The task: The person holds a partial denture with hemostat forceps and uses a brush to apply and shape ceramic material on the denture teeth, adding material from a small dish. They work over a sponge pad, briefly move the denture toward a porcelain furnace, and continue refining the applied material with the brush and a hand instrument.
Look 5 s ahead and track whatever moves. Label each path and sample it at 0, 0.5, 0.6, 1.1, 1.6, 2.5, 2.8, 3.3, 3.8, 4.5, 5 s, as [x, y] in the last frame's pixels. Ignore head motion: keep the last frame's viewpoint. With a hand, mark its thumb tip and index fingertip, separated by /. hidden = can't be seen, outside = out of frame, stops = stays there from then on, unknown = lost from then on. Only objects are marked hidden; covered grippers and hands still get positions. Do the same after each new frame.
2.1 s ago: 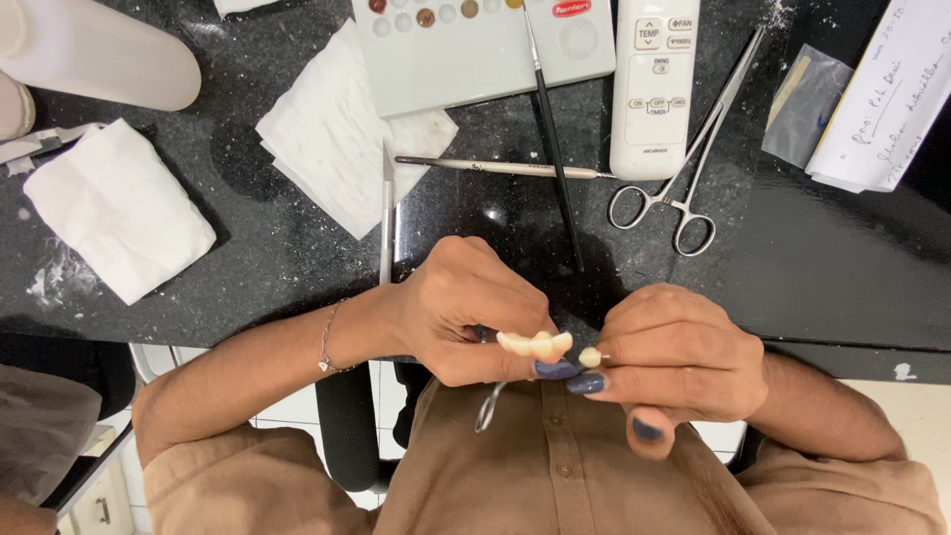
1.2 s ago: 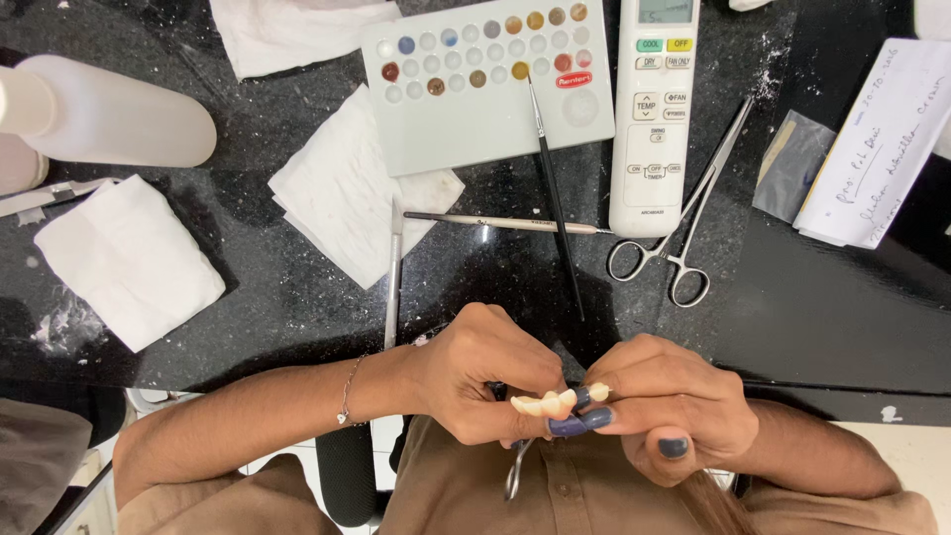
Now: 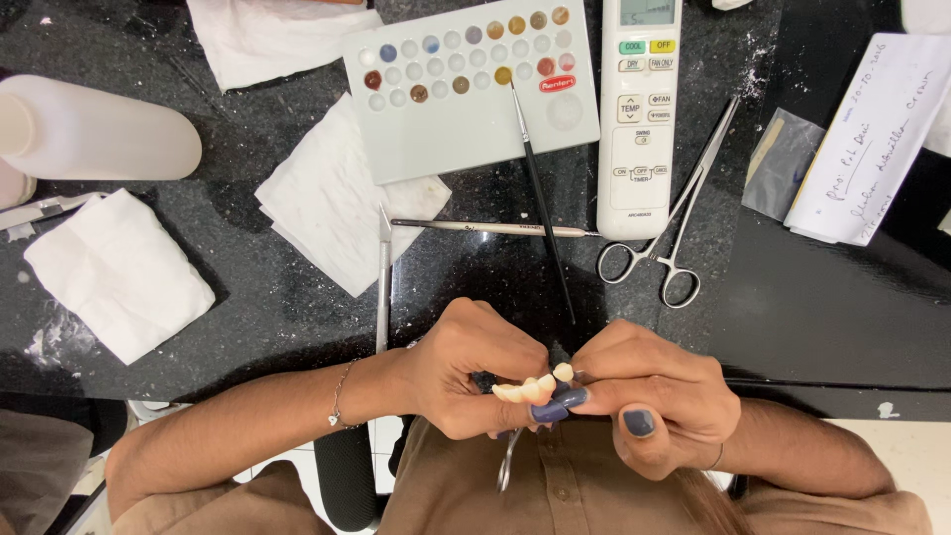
ceramic partial denture: [526, 391] [526, 367] [522, 348] [529, 330] [525, 305] [529, 336] [532, 360] [537, 362] [537, 364] [530, 360] [524, 353]
hemostat forceps with rubber band: [508, 453] [503, 445] [501, 439] [496, 424] [499, 405] [483, 413] [473, 426] [474, 430] [473, 429] [482, 427] [491, 426]
tooth shade tab: [568, 374] [591, 361] [601, 338] [586, 336] [581, 319] [602, 339] [598, 371] [598, 375] [596, 375] [588, 367] [585, 369]
left hand: [545, 411]/[533, 408] [543, 392]/[530, 405] [540, 378]/[537, 398] [540, 357]/[550, 380] [540, 336]/[556, 358] [542, 359]/[534, 378] [535, 384]/[515, 383] [538, 386]/[497, 379] [538, 386]/[499, 379] [541, 382]/[506, 383] [548, 378]/[525, 395]
right hand: [633, 408]/[586, 395] [661, 400]/[600, 388] [669, 380]/[607, 368] [643, 366]/[592, 362] [639, 345]/[585, 345] [663, 357]/[608, 361] [655, 380]/[609, 385] [659, 382]/[610, 387] [658, 379]/[607, 382] [656, 374]/[606, 380] [653, 388]/[608, 386]

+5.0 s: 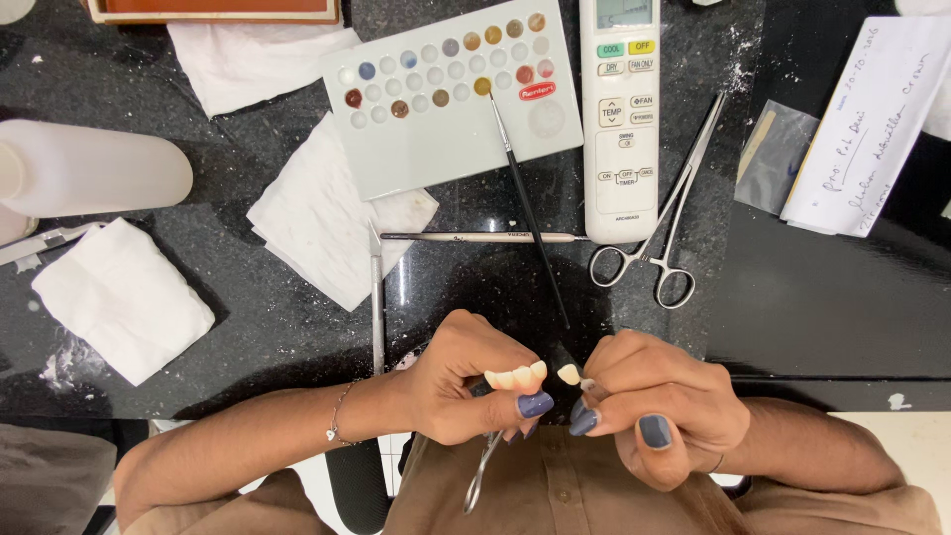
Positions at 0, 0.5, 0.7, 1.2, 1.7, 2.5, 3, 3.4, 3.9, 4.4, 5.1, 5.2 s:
ceramic partial denture: [517, 377] [516, 377] [508, 360] [414, 254] [493, 353] [459, 262] [413, 527] outside outside outside [570, 499] [576, 482]
hemostat forceps with rubber band: [486, 453] [487, 460] [493, 458] [455, 399] [519, 441] [393, 434] [216, 462] [496, 411] [459, 463] [485, 522] [543, 393] [552, 375]
tooth shade tab: [584, 383] [588, 360] [557, 301] [486, 305] [493, 306] [504, 307] stops
left hand: [541, 405]/[520, 419] [542, 402]/[519, 425] [535, 384]/[515, 416] [436, 284]/[458, 341] [527, 391]/[523, 376] [463, 388]/[468, 353] [228, 522]/[379, 456] [470, 508]/[469, 509] outside [461, 505]/[472, 441] [64, 315]/[71, 314] [60, 324]/[73, 316]
right hand: [647, 411]/[603, 408] [652, 403]/[605, 399] [628, 344]/[571, 347] [521, 382]/[501, 351] [512, 463]/[494, 430] [597, 506]/[497, 454] [559, 346]/[532, 337] [561, 371]/[530, 328] [461, 402]/[434, 332] outside/[472, 460] [546, 355]/[508, 333] [557, 316]/[508, 311]

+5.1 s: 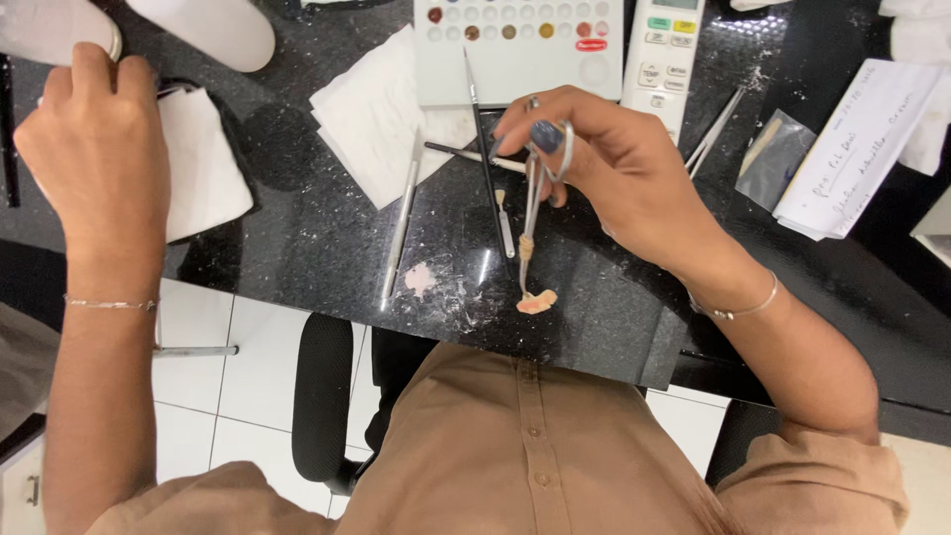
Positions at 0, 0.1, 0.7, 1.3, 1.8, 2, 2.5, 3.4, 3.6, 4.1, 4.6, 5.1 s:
ceramic partial denture: [536, 302] [543, 300] [547, 290] [632, 305] [703, 316] [664, 313] [590, 232] [487, 275] [488, 258] [458, 267] [469, 319] [604, 410]
hemostat forceps with rubber band: [533, 201] [542, 198] [537, 192] [630, 181] [675, 217] [651, 211] [600, 141] [445, 123] [449, 106] [428, 97] [450, 174] [557, 288]
curved metal tweezers: [166, 89] [163, 92] [145, 105] [492, 248] [600, 266] [582, 238] [582, 238] [561, 214] [540, 179] [592, 255] [667, 321] [797, 466]
left hand: [113, 112]/[120, 113] [105, 122]/[119, 118] [101, 140]/[114, 113] [478, 271]/[517, 244] [573, 251]/[606, 231] [558, 251]/[613, 199] [580, 187]/[595, 98] [446, 123]/outside [446, 107]/outside [422, 79]/outside [454, 145]/[497, 90] [573, 285]/[590, 179]
right hand: [546, 142]/[514, 154] [559, 123]/[516, 143] [553, 123]/[507, 140] [685, 90]/[607, 117] [711, 176]/[647, 146] [690, 174]/[630, 140] [612, 166]/[593, 107] [584, 231]/[549, 224] [568, 235]/[554, 213] [623, 242]/[601, 216] [657, 362]/[652, 285] [794, 482]/[766, 473]

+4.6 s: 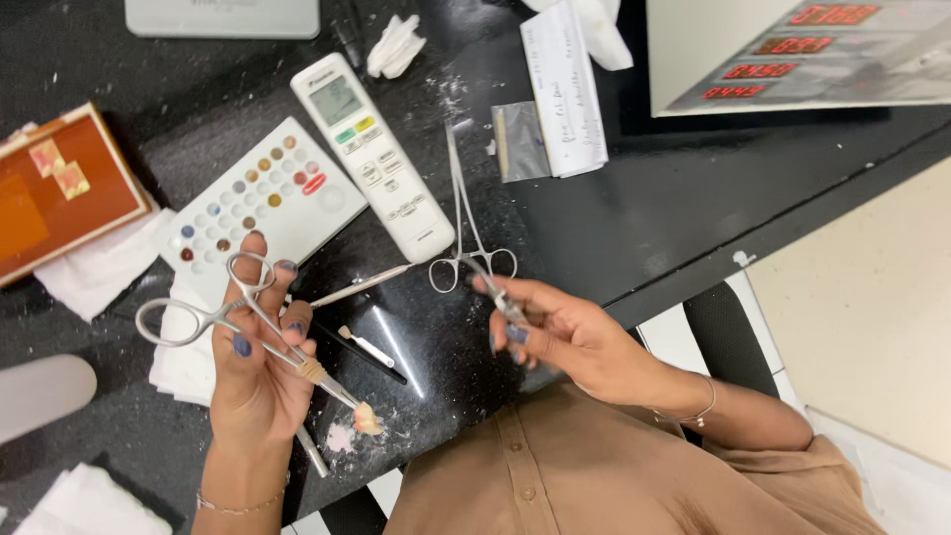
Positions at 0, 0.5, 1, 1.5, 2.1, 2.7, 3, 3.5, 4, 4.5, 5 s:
ceramic partial denture: [367, 421] [514, 401] [695, 287] [945, 288] outside outside outside outside outside outside outside
hemostat forceps with rubber band: [267, 339] [401, 353] [603, 243] [839, 203] outside outside outside outside outside outside outside
curved metal tweezers: [505, 305] [672, 327] outside outside outside outside outside outside outside outside outside
left hand: [239, 331]/[263, 251] [404, 346]/[365, 262] [600, 228]/[585, 200] [863, 164]/[800, 123] outside outside outside outside outside outside outside
right hand: [519, 339]/[484, 283] [677, 342]/[662, 347] outside outside outside outside outside outside outside outside outside

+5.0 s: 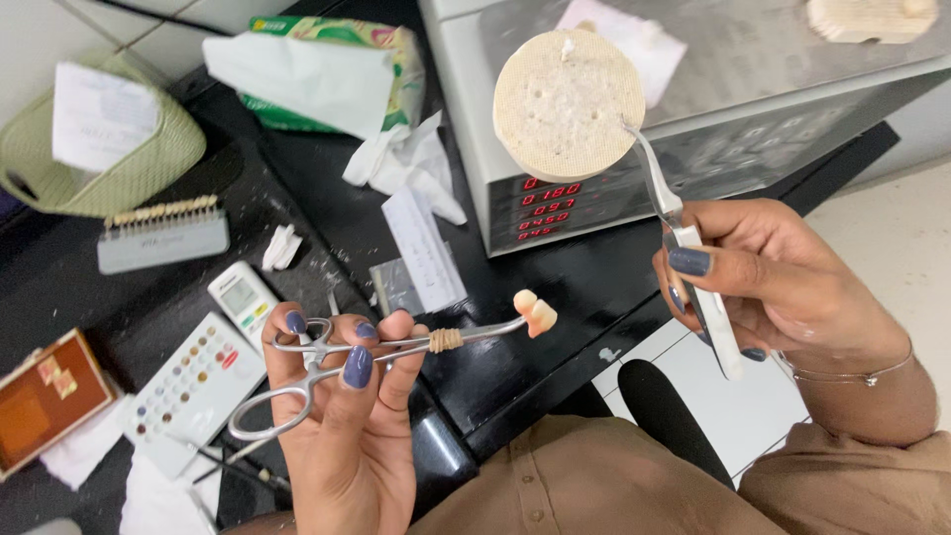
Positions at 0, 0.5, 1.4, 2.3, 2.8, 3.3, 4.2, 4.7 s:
ceramic partial denture: [535, 312] [226, 507] [248, 512] [256, 510] [261, 511] [266, 481] [288, 504] [294, 506]
hemostat forceps with rubber band: [379, 354] outside outside outside outside outside outside outside
curved metal tweezers: [687, 250] [361, 444] [321, 499] [322, 492] [336, 487] [344, 482] stops
round honeycomb firing tray: [569, 104] [285, 370] [265, 462] stops
left hand: [364, 364]/[304, 319] outside outside outside outside outside outside outside
right hand: [690, 250]/[668, 277] [360, 457]/[381, 468] [318, 504]/[340, 514] [317, 496]/[341, 509] [335, 495]/[346, 513] [344, 488]/[363, 504] [344, 492]/[352, 507] [343, 489]/[361, 507]

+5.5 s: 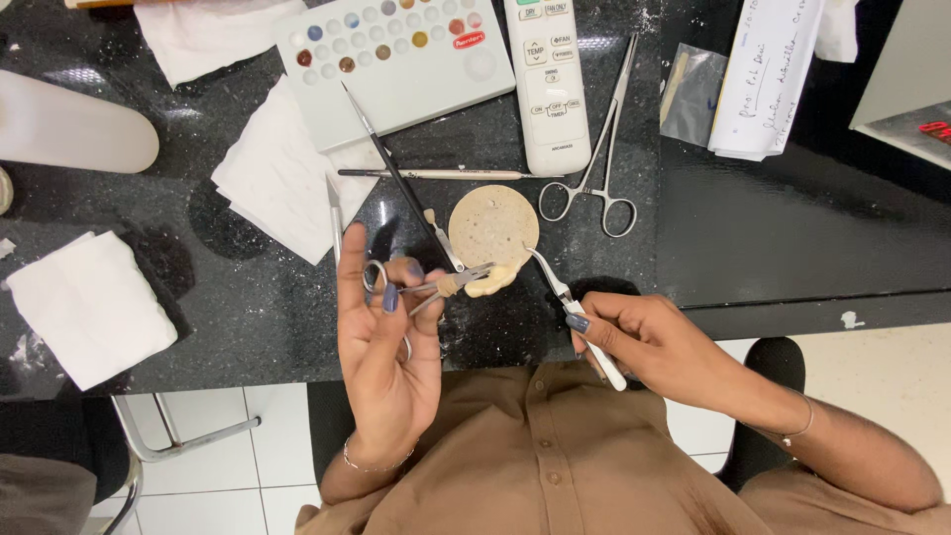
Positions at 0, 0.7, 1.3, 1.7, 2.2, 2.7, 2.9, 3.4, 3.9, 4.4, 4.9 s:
ceramic partial denture: [492, 279] [361, 161] [466, 306] [507, 316] [511, 316] [515, 323] [512, 324] [498, 323] [479, 334] [533, 199] [458, 82]
hemostat forceps with rubber band: [421, 294] [412, 286] [479, 306] [477, 307] [484, 318] [488, 315] [486, 315] [477, 310] [476, 309] [473, 226] [415, 133]
curved metal tweezers: [576, 317] [576, 314] [576, 316] [576, 328] [586, 346] [588, 356] [588, 353] [585, 343] [602, 350] [663, 213] [599, 90]
left hand: [398, 298]/[364, 228] [413, 314]/[421, 253] [478, 306]/[469, 304] [491, 303]/[481, 296] [493, 311]/[482, 308] [495, 313]/[486, 308] [497, 311]/[488, 306] [491, 304]/[482, 299] [485, 307]/[474, 304] [474, 232]/[468, 207] [422, 124]/[415, 111]
right hand: [581, 324]/[587, 355] [581, 322]/[587, 352] [580, 325]/[585, 354] [580, 335]/[587, 368] [592, 355]/[599, 388] [592, 367]/[603, 399] [592, 363]/[603, 395] [590, 353]/[599, 383] [607, 359]/[619, 389] [657, 240]/[626, 245] [586, 101]/[592, 71]

